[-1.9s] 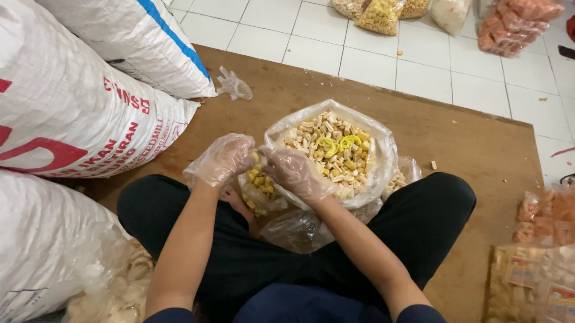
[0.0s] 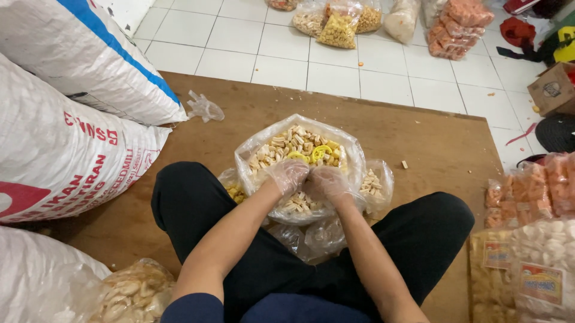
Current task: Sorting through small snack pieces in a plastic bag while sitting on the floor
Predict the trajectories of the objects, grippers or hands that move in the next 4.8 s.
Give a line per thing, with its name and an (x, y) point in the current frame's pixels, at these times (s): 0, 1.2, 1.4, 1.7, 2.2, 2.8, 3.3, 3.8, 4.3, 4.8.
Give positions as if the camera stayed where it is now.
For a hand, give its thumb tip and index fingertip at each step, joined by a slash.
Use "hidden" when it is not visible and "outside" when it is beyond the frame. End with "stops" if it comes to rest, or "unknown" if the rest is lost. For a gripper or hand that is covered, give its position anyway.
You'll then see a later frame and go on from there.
left hand: (306, 172)/(304, 181) (304, 173)/(303, 181) (301, 175)/(300, 182) (308, 176)/(308, 176) (315, 154)/(312, 154) (301, 133)/(296, 135) (296, 139)/(295, 142) (295, 149)/(294, 152) (294, 155)/(286, 156) (287, 158)/(282, 160)
right hand: (318, 180)/(325, 190) (304, 187)/(311, 190) (304, 182)/(308, 181) (312, 175)/(317, 172) (310, 152)/(310, 143) (319, 161)/(321, 154) (301, 165)/(298, 164) (307, 168)/(302, 168) (316, 162)/(316, 164) (293, 163)/(301, 165)

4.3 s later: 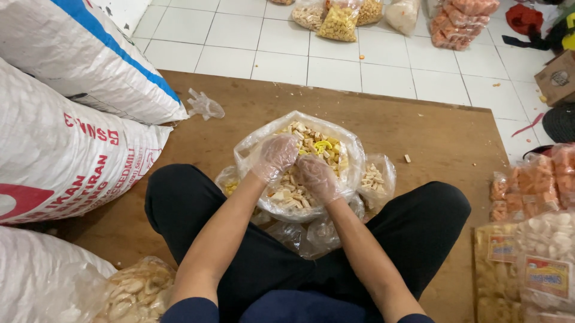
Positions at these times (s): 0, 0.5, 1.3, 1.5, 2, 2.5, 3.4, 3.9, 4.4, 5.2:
handful of yellow snack pieces: hidden hidden (238, 153) (225, 157) (209, 161) hidden hidden hidden hidden hidden
left hand: (294, 154)/(286, 154) (286, 156)/(282, 158) (230, 168)/(223, 174) (224, 163)/(215, 171) (213, 170)/(206, 170) (225, 171)/(220, 164) (278, 164)/(276, 164) (305, 171)/(308, 169) (310, 164)/(302, 161) (304, 175)/(302, 182)
right hand: (315, 160)/(316, 162) (293, 162)/(301, 164) (265, 165)/(269, 157) (251, 170)/(257, 163) (224, 172)/(229, 160) (225, 179)/(230, 166) (297, 171)/(302, 154) (315, 169)/(313, 146) (319, 163)/(320, 162) (329, 164)/(321, 157)

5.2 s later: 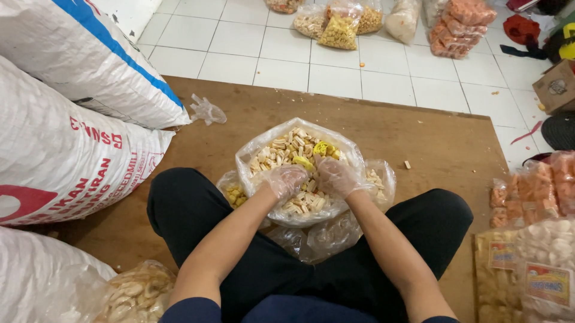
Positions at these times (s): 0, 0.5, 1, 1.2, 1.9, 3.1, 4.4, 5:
left hand: (303, 179)/(301, 186) (299, 179)/(302, 181) (300, 181)/(304, 181) (301, 179)/(306, 178) (311, 171)/(307, 181) (299, 151)/(297, 150) (303, 160)/(305, 156) (302, 162)/(302, 159)
right hand: (329, 168)/(321, 161) (326, 176)/(326, 172) (319, 173)/(315, 169) (317, 171)/(316, 170) (321, 162)/(317, 162) (303, 164)/(304, 154) (323, 178)/(329, 160) (325, 156)/(331, 157)

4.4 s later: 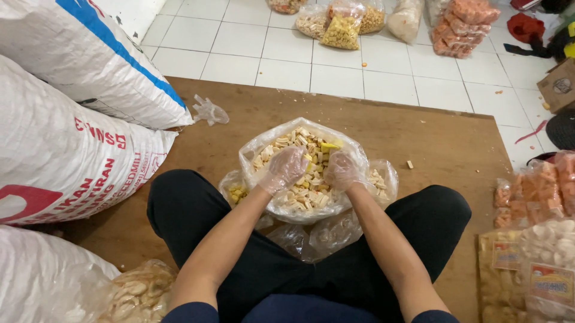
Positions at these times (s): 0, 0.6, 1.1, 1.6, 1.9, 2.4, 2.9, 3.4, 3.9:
handful of yellow snack pieces: (307, 158) (306, 159) (287, 152) (263, 144) (230, 149) (217, 168) hidden hidden hidden
left hand: (304, 161)/(306, 158) (303, 164)/(304, 161) (298, 154)/(293, 157) (263, 152)/(256, 151) (230, 150)/(228, 149) (218, 160)/(217, 160) (226, 166)/(225, 166) (280, 164)/(277, 157) (295, 186)/(303, 186)
right hand: (325, 179)/(330, 161) (327, 157)/(332, 158) (311, 163)/(318, 152) (302, 164)/(308, 152) (269, 171)/(269, 157) (232, 183)/(227, 167) (260, 171)/(258, 157) (312, 175)/(314, 161) (319, 184)/(322, 185)

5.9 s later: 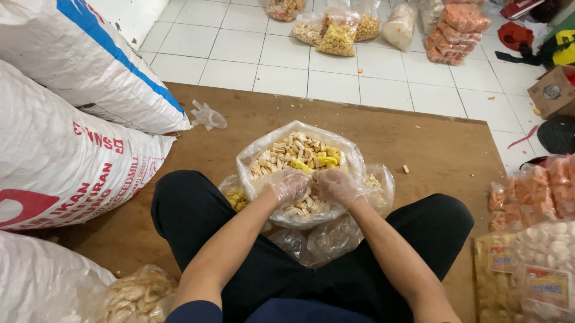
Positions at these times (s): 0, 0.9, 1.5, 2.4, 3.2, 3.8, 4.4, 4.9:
left hand: (304, 190)/(300, 199) (306, 173)/(305, 182) (305, 169)/(305, 177) (304, 172)/(296, 176) (296, 170)/(292, 169) (296, 178)/(301, 170) (298, 182)/(297, 190) (305, 175)/(303, 179)
right hand: (311, 181)/(314, 182) (301, 179)/(310, 177) (303, 173)/(306, 169) (305, 173)/(308, 168) (324, 172)/(317, 166) (302, 186)/(317, 191) (320, 174)/(322, 177) (313, 186)/(313, 184)

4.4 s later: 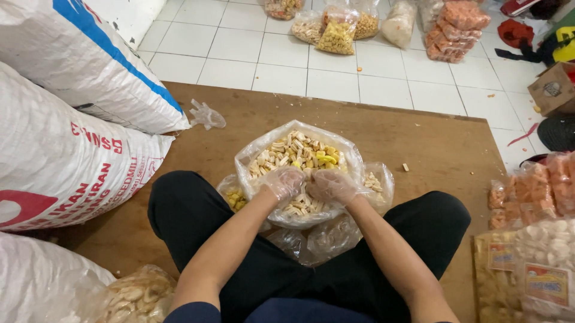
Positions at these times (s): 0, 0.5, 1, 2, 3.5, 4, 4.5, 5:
handful of yellow snack pieces: hidden hidden hidden hidden (292, 157) (263, 164) (224, 167) (226, 188)
left hand: (296, 181)/(295, 189) (303, 174)/(302, 178) (294, 161)/(292, 157) (293, 182)/(293, 191) (303, 160)/(297, 161) (271, 166)/(260, 169) (230, 172)/(222, 169) (222, 173)/(217, 178)
right hand: (318, 173)/(320, 176) (311, 186)/(311, 183) (320, 166)/(313, 163) (309, 176)/(309, 174) (298, 174)/(294, 157) (282, 181)/(287, 168) (254, 182)/(254, 171) (227, 190)/(226, 174)

